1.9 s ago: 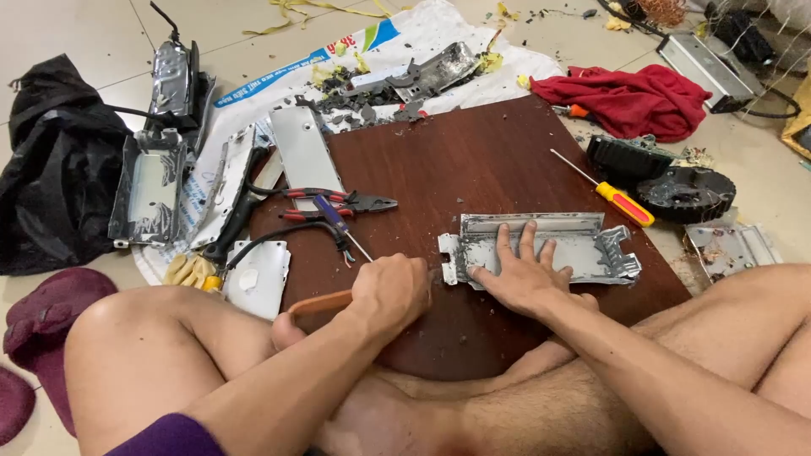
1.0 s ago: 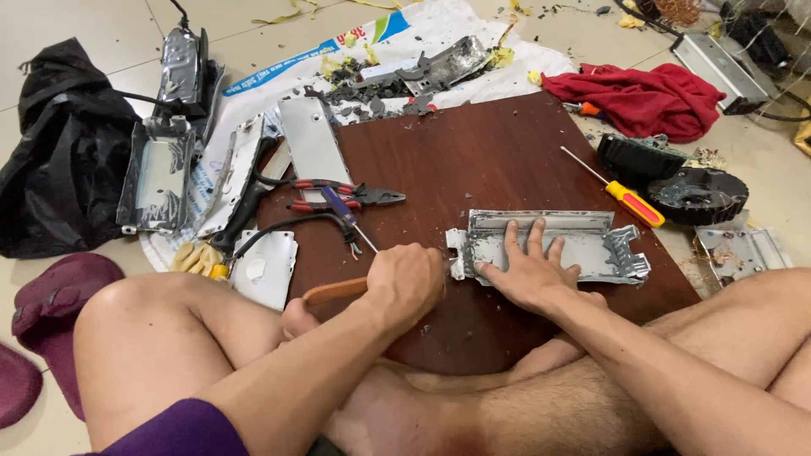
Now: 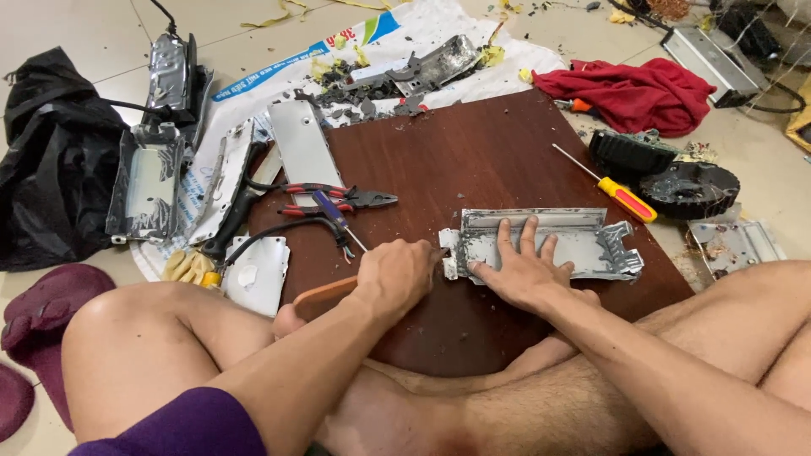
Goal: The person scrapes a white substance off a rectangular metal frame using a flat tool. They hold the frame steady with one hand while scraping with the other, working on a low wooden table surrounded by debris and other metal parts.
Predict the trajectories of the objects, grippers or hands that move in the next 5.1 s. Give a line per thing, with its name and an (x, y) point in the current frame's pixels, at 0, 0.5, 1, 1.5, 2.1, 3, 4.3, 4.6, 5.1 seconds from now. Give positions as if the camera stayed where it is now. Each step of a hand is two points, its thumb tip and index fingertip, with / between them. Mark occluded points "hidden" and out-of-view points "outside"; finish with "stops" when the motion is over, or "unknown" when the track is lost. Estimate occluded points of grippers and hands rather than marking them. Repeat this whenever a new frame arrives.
rectangular silver metal casing: (542, 244) (542, 244) (543, 244) (545, 244) (537, 248) (531, 248) (522, 245) (523, 244) (518, 250)
wooden-handled scraping knife: (346, 288) (339, 290) (337, 291) (343, 283) (350, 233) (351, 218) (327, 262) (331, 259) (309, 273)
left hand: (432, 255)/(418, 265) (434, 273)/(424, 277) (435, 279)/(426, 283) (436, 268)/(427, 274) (431, 255)/(413, 251) (418, 262)/(405, 257) (407, 260)/(394, 263) (411, 266)/(400, 269) (378, 254)/(390, 254)
right hand: (476, 260)/(505, 224) (474, 261)/(504, 225) (478, 261)/(506, 223) (485, 267)/(504, 226) (484, 277)/(490, 243) (483, 284)/(485, 248) (473, 276)/(478, 243) (472, 275)/(478, 242) (453, 276)/(429, 294)

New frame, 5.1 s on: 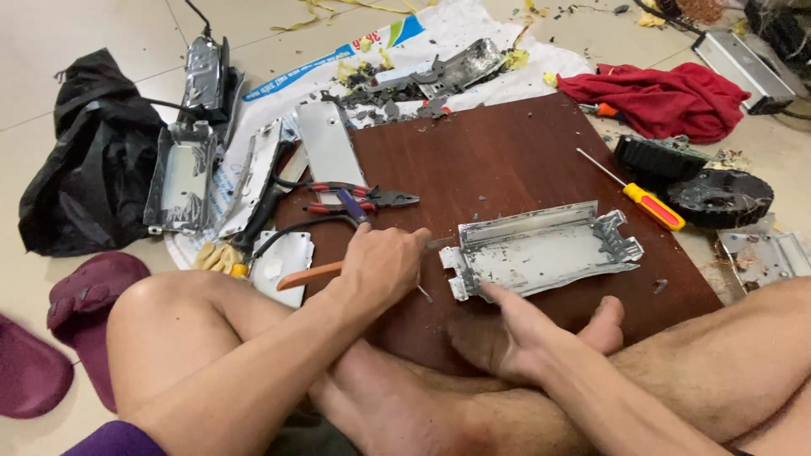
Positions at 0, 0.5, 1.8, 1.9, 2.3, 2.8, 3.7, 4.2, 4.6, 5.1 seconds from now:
rectangular silver metal casing: (541, 253) (501, 215) (472, 228) (474, 221) (496, 210) (500, 224) (537, 178) (541, 179) stops
wooden-handled scraping knife: (333, 270) (358, 248) (386, 289) (384, 293) (382, 295) (379, 286) (393, 297) stops
left hand: (400, 254)/(412, 254) (436, 259)/(435, 265) (462, 305)/(463, 315) (461, 307)/(460, 310) (470, 284)/(453, 292) (466, 289)/(451, 293) (482, 274)/(464, 286) stops
right hand: (474, 278)/(450, 295) (526, 254)/(532, 258) (513, 260)/(515, 259) (510, 257)/(515, 249) (525, 251)/(534, 238) (497, 275)/(508, 273) (524, 256)/(552, 233) (526, 254)/(556, 232) (533, 258)/(558, 236) (525, 256)/(542, 268)

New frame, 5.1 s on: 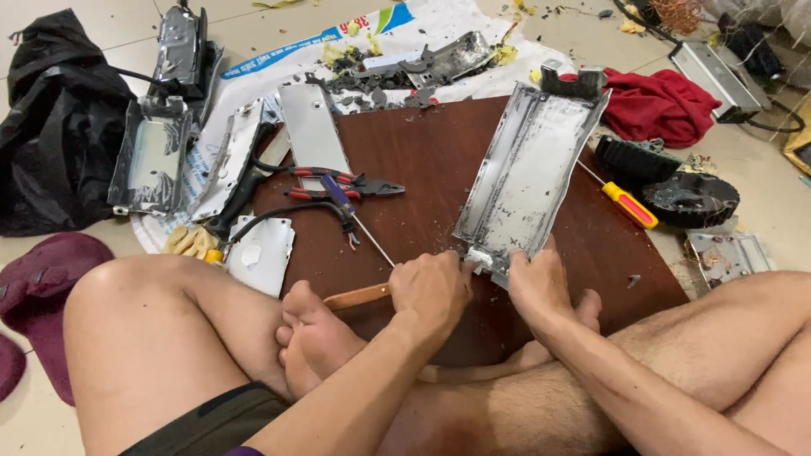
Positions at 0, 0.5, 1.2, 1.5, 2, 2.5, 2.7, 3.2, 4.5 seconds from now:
rectangular silver metal casing: (531, 175) (530, 172) (527, 171) (525, 171) (526, 171) (537, 176) (540, 181) (542, 180) (538, 213)
right hand: (512, 247)/(525, 261) (515, 250)/(530, 244) (516, 247)/(531, 252) (515, 253)/(542, 231) (516, 255)/(538, 231) (510, 254)/(520, 267) (510, 267)/(520, 276) (517, 246)/(532, 249) (535, 242)/(550, 253)

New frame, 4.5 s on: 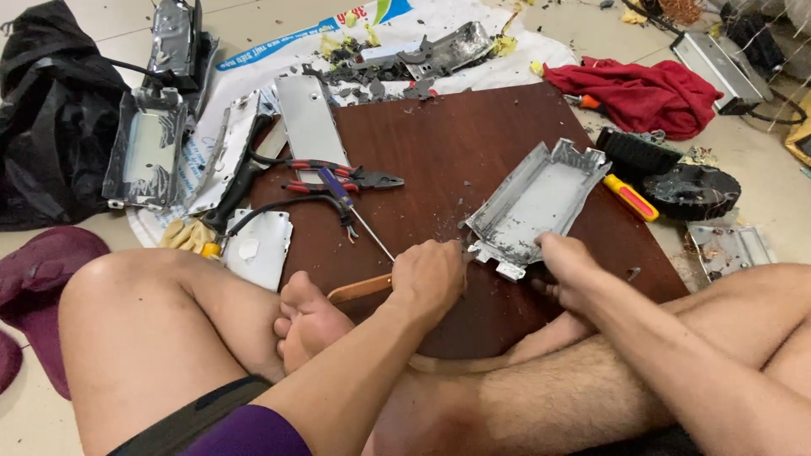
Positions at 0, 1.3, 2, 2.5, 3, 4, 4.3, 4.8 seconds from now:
rectangular silver metal casing: (537, 208) (541, 187) (552, 184) (562, 189) (564, 193) (559, 178) stops
right hand: (534, 236)/(550, 247) (517, 243)/(537, 235) (520, 242)/(543, 236) (521, 237)/(540, 243) (527, 239)/(546, 239) (524, 241)/(545, 243) (523, 239)/(541, 239) (522, 241)/(546, 235)

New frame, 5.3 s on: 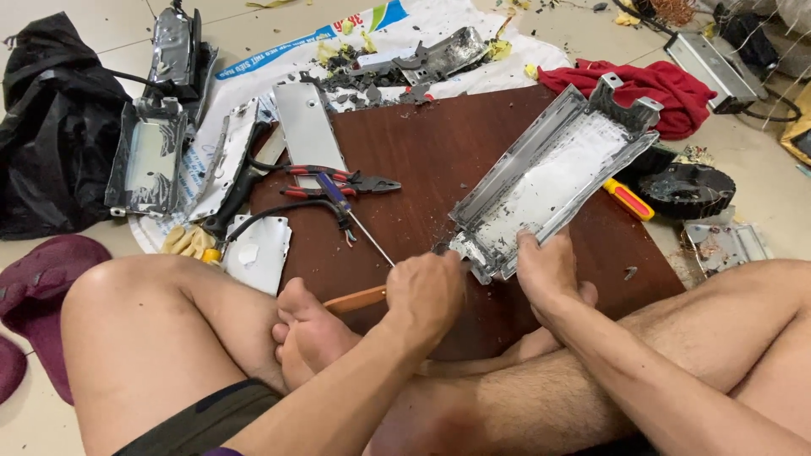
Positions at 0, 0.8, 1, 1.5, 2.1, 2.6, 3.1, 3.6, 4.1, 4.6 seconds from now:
left hand: (448, 269)/(449, 276) (447, 271)/(450, 278) (444, 274)/(447, 276) (448, 275)/(446, 278) (450, 272)/(444, 281) (459, 264)/(446, 280) (453, 241)/(441, 251) (452, 255)/(453, 259) (459, 261)/(457, 269) (469, 266)/(461, 275)

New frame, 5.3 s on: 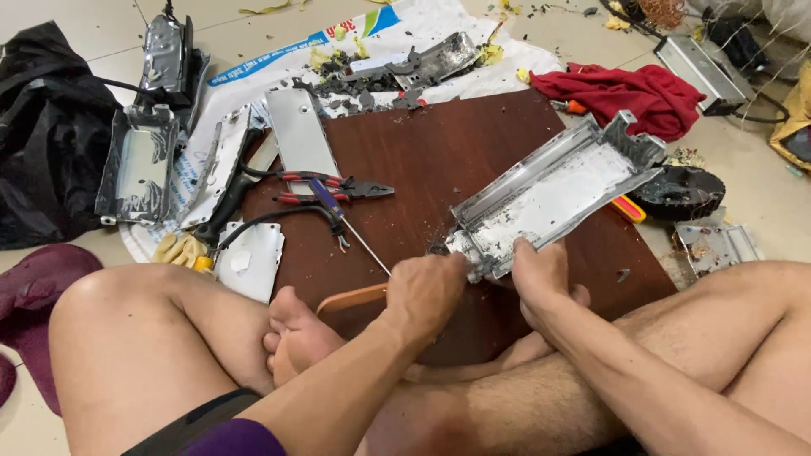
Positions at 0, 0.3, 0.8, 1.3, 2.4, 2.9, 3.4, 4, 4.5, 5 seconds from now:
rectangular silver metal casing: (555, 198) (556, 194) (556, 199) (556, 198) (557, 207) (550, 220) (549, 223) (548, 189) (552, 181) (556, 190)

